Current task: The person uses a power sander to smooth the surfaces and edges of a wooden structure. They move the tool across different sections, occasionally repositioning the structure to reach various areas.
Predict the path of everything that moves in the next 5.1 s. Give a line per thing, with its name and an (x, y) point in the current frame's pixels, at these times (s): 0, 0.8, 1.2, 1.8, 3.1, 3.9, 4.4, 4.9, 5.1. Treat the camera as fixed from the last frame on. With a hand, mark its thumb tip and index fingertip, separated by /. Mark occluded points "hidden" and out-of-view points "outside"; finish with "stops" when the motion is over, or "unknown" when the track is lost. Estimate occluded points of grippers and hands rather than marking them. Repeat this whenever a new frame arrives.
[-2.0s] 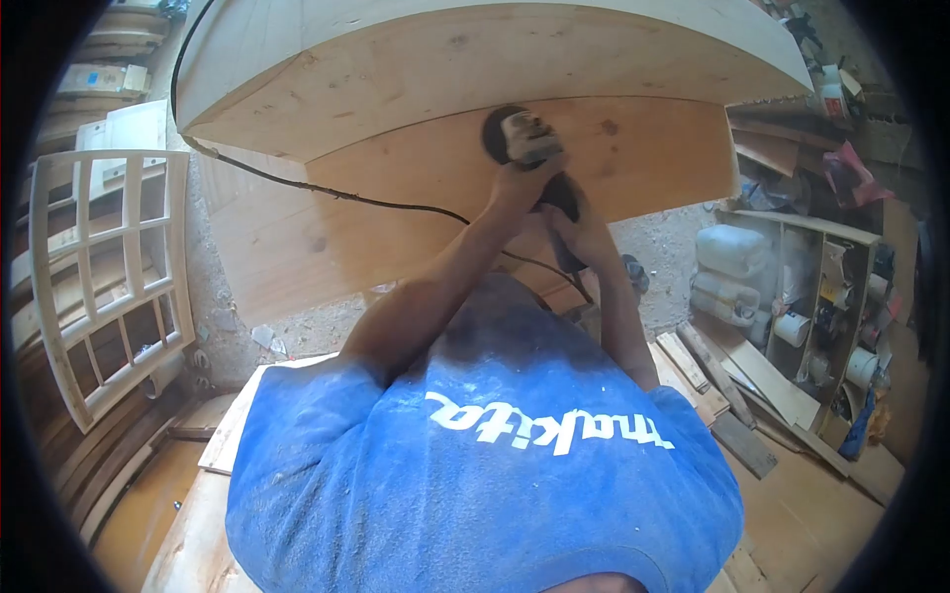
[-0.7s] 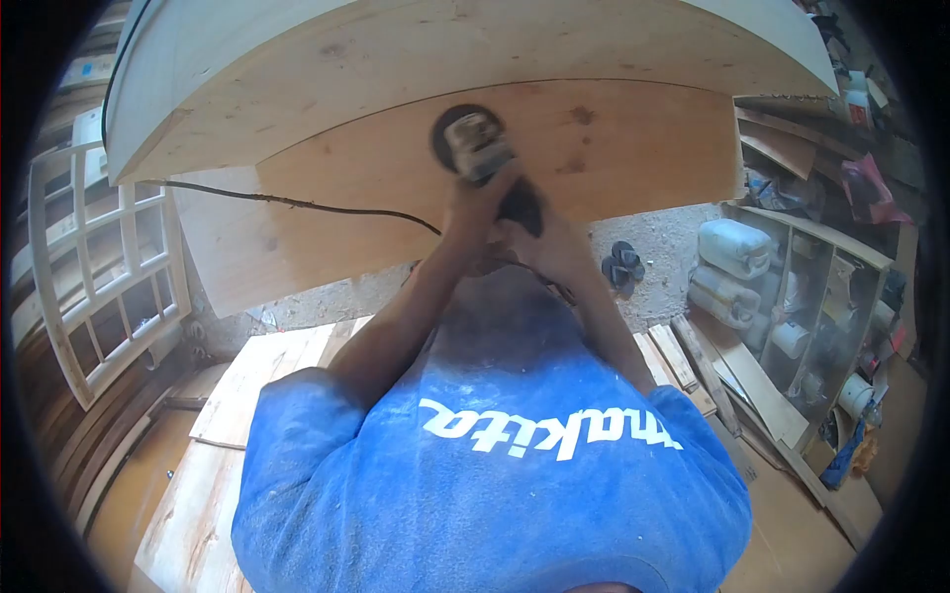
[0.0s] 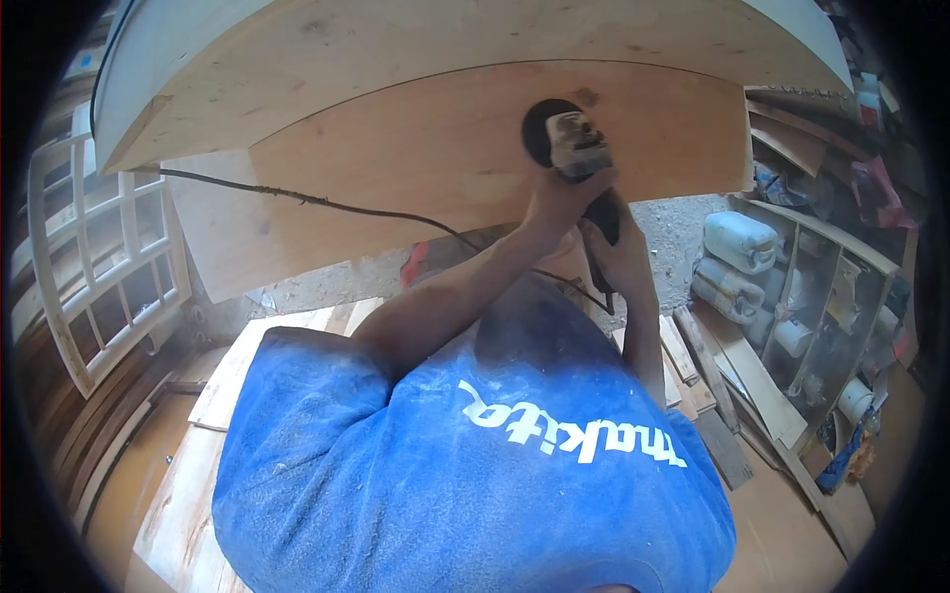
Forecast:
handheld power disc sander: (583, 163) (352, 216) (276, 240) (531, 193) (575, 242) (401, 270) (524, 266) (600, 265) (524, 252)
left hand: (609, 174)/(596, 176) (364, 222)/(378, 218) (273, 236)/(298, 226) (550, 199)/(545, 188) (589, 255)/(577, 247) (420, 286)/(428, 278) (541, 288)/(532, 279) (616, 275)/(604, 257) (547, 273)/(536, 256)
right hand: (581, 223)/(605, 189) (364, 279)/(387, 221) (295, 285)/(304, 229) (519, 245)/(541, 219) (553, 292)/(567, 271) (405, 329)/(430, 281) (512, 318)/(534, 285) (577, 295)/(587, 279) (510, 296)/(525, 273)

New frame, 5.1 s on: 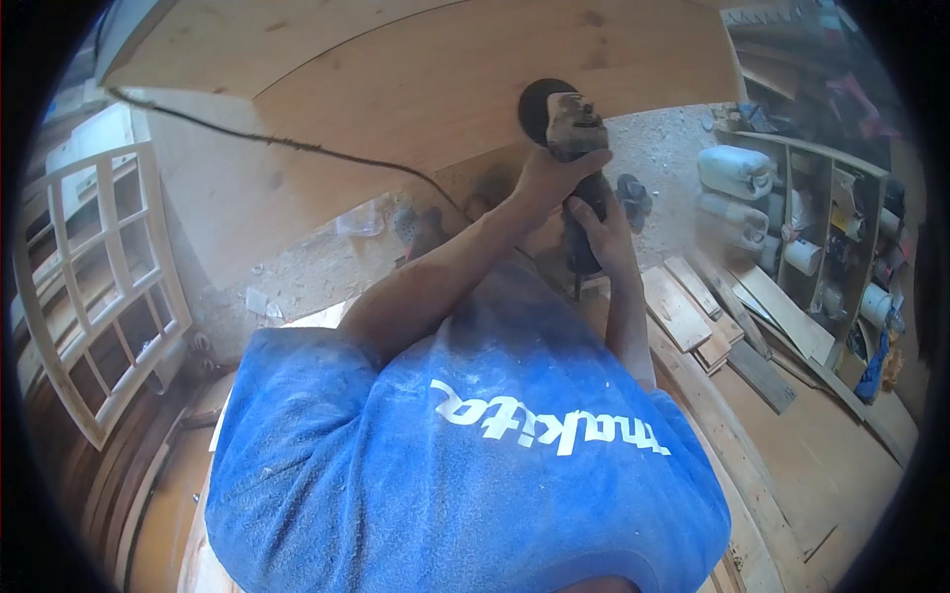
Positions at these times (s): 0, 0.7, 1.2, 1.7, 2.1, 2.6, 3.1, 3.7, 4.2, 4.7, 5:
handheld power disc sander: (577, 153) (446, 173) (353, 223) (373, 233) (448, 211) (345, 246) (397, 234) (542, 188) (408, 199) (366, 179) (484, 136)
black power cord: (304, 147) (294, 130) (207, 320) (301, 210) (376, 173) (301, 196) (323, 213) (416, 139) (322, 181) (268, 193) (366, 142)
left hand: (610, 162)/(586, 161) (290, 136)/(300, 130) (188, 301)/(194, 289) (382, 282)/(392, 280) (469, 252)/(464, 258) (373, 281)/(379, 267) (424, 270)/(427, 265) (559, 228)/(546, 228) (432, 231)/(432, 225) (371, 191)/(381, 187) (499, 157)/(493, 160)
right hand: (574, 197)/(579, 179) (444, 224)/(464, 172) (370, 273)/(381, 211) (394, 280)/(403, 218) (462, 268)/(480, 210) (367, 296)/(375, 231) (420, 291)/(424, 221) (547, 244)/(564, 194) (431, 261)/(442, 191) (392, 236)/(400, 161) (502, 199)/(517, 140)

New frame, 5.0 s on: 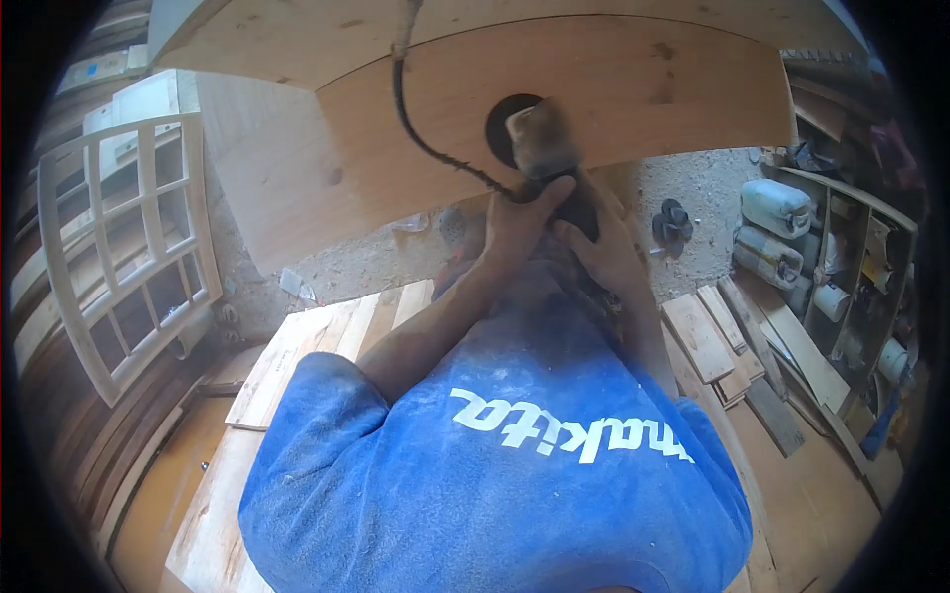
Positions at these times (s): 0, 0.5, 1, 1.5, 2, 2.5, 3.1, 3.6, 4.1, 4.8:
handheld power disc sander: (548, 160) (539, 159) (610, 78) (669, 64) (710, 69) (776, 83) (802, 95) (776, 83) (803, 101) (718, 77)
black power cord: (430, 151) (436, 137) (462, 56) (514, 34) (570, 31) (692, 49) (707, 41) (695, 81) (705, 52) (604, 79)
left hand: (561, 184)/(554, 184) (562, 180)/(554, 170) (625, 82)/(621, 97) (684, 77)/(670, 83) (731, 78)/(719, 83) (789, 89)/(778, 90) (811, 95)/(796, 93) (781, 92)/(770, 92) (813, 105)/(800, 99) (727, 85)/(713, 90)
right hand: (560, 226)/(580, 169) (547, 223)/(564, 170) (629, 129)/(629, 88) (698, 113)/(691, 75) (729, 112)/(725, 87) (788, 116)/(777, 91) (811, 119)/(801, 104) (794, 117)/(786, 92) (812, 125)/(801, 109) (742, 117)/(726, 89)

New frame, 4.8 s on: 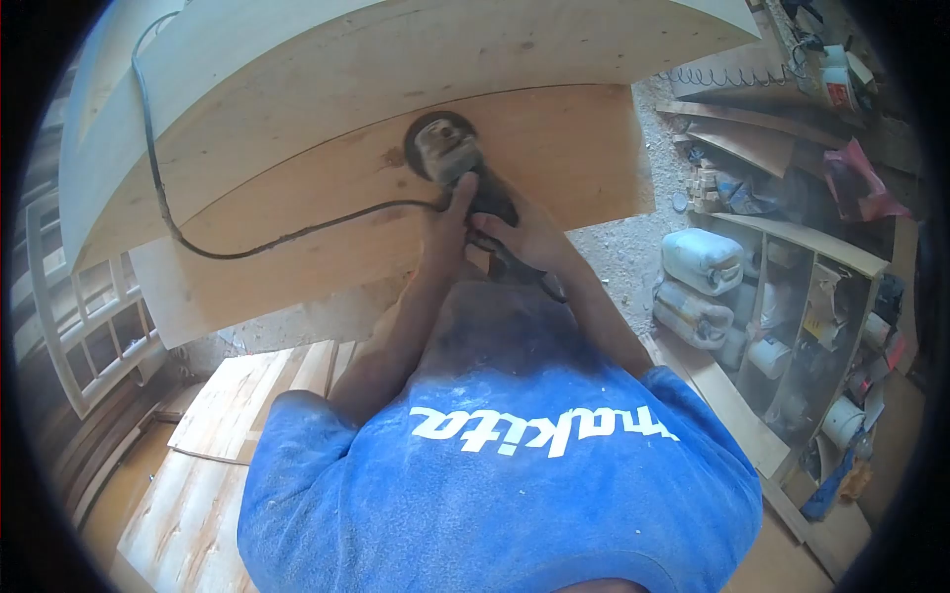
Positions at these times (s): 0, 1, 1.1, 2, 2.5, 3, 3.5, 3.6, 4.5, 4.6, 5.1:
handheld power disc sander: (463, 169) (546, 170) (502, 179) (612, 180) (644, 168) (659, 204) (621, 186) (637, 194) (606, 252) (626, 248) (619, 243)
black power cord: (282, 239) (329, 219) (299, 238) (403, 183) (445, 166) (459, 176) (447, 188) (455, 174) (435, 229) (448, 206) (428, 230)
left hand: (469, 178)/(475, 181) (558, 180)/(553, 185) (510, 185)/(513, 192) (626, 187)/(617, 195) (658, 157)/(649, 165) (672, 217)/(651, 218) (631, 193)/(616, 202) (643, 199)/(629, 208) (617, 272)/(606, 266) (631, 267)/(619, 268) (628, 265)/(618, 264)
right hand: (478, 219)/(488, 176) (552, 217)/(557, 189) (515, 224)/(525, 190) (615, 227)/(623, 199) (638, 196)/(644, 178) (652, 239)/(657, 225) (617, 226)/(633, 203) (629, 227)/(640, 209) (604, 303)/(626, 263) (625, 293)/(643, 258) (617, 292)/(633, 257)

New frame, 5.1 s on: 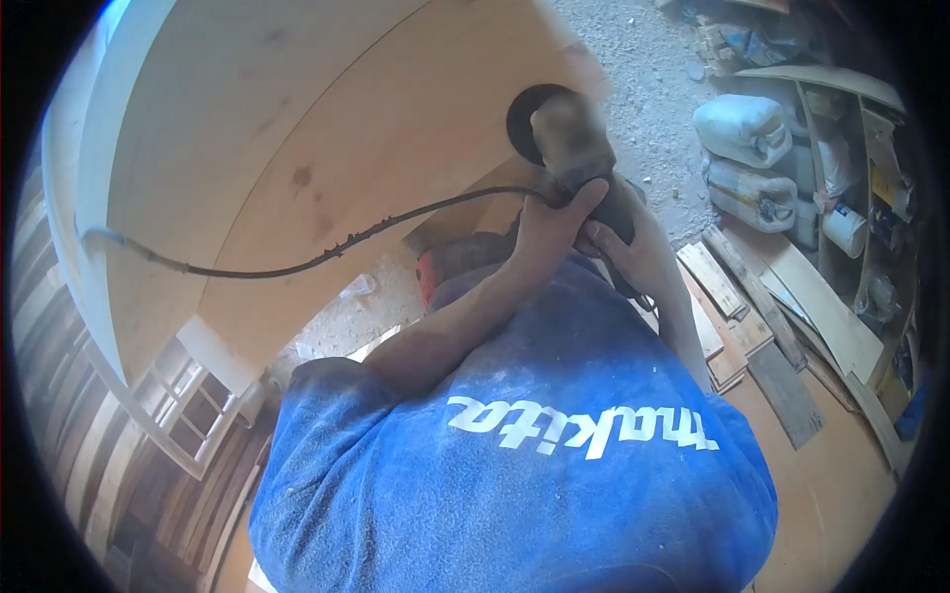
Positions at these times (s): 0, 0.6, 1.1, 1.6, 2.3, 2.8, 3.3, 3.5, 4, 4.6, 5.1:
handheld power disc sander: (579, 160) (497, 236) (589, 174) (496, 202) (351, 294) (458, 212) (580, 150) (577, 145) (383, 199) (598, 107) (584, 97)
black power cord: (338, 249) (321, 289) (341, 235) (297, 283) (248, 324) (286, 273) (330, 210) (328, 211) (255, 301) (340, 165) (307, 202)
left hand: (598, 186)/(593, 186) (515, 255)/(518, 244) (610, 187)/(603, 192) (501, 223)/(513, 222) (357, 307)/(373, 287) (473, 235)/(475, 215) (597, 169)/(595, 179) (591, 168)/(584, 173) (388, 216)/(409, 202) (613, 109)/(609, 115) (590, 133)/(581, 132)
right hand: (592, 228)/(610, 169) (525, 291)/(534, 225) (607, 234)/(617, 178) (525, 264)/(536, 204) (387, 335)/(375, 274) (484, 277)/(495, 205) (591, 214)/(604, 170) (589, 206)/(596, 173) (419, 258)/(423, 193) (603, 158)/(611, 134) (570, 148)/(594, 94)

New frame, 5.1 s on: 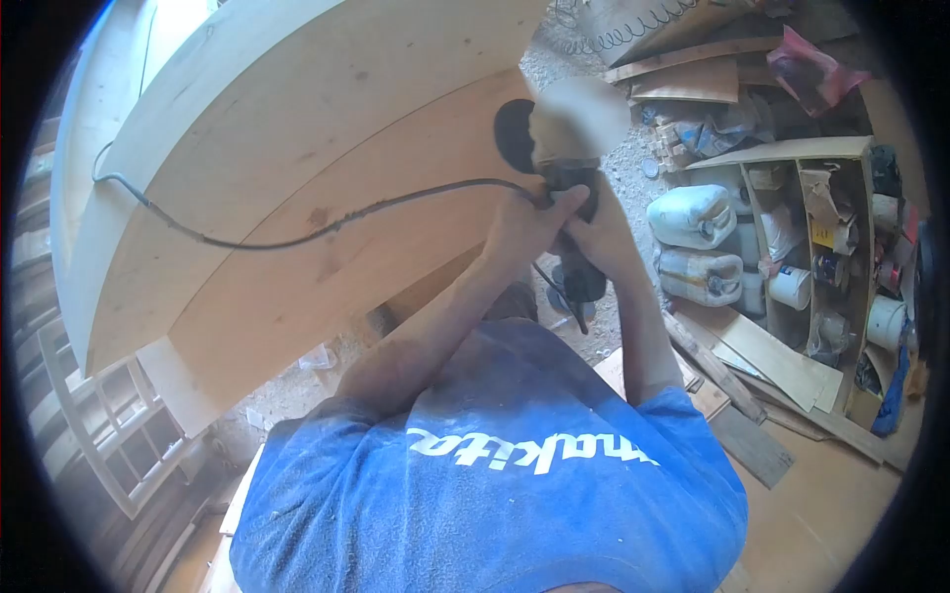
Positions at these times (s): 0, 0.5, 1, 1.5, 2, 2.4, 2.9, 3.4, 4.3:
handheld power disc sander: (566, 170) (611, 116) (601, 123) (654, 228) (650, 221) (622, 221) (257, 381) (170, 423) (189, 455)
black power cord: (334, 225) (327, 289) (318, 302) (335, 278) (294, 316) (335, 368) (197, 416) (150, 469) (161, 495)
left hand: (570, 195)/(560, 200) (511, 235)/(514, 229) (485, 259)/(497, 254) (511, 268)/(517, 266) (460, 302)/(471, 303) (501, 369)/(505, 355) (269, 487)/(272, 484) (210, 521)/(205, 524) (204, 530)/(204, 533)
right hand: (554, 206)/(572, 170) (609, 110)/(600, 111) (601, 122)/(589, 120) (660, 236)/(643, 226) (646, 237)/(640, 220) (616, 246)/(615, 205) (276, 409)/(262, 376) (182, 436)/(168, 415) (200, 466)/(182, 446)

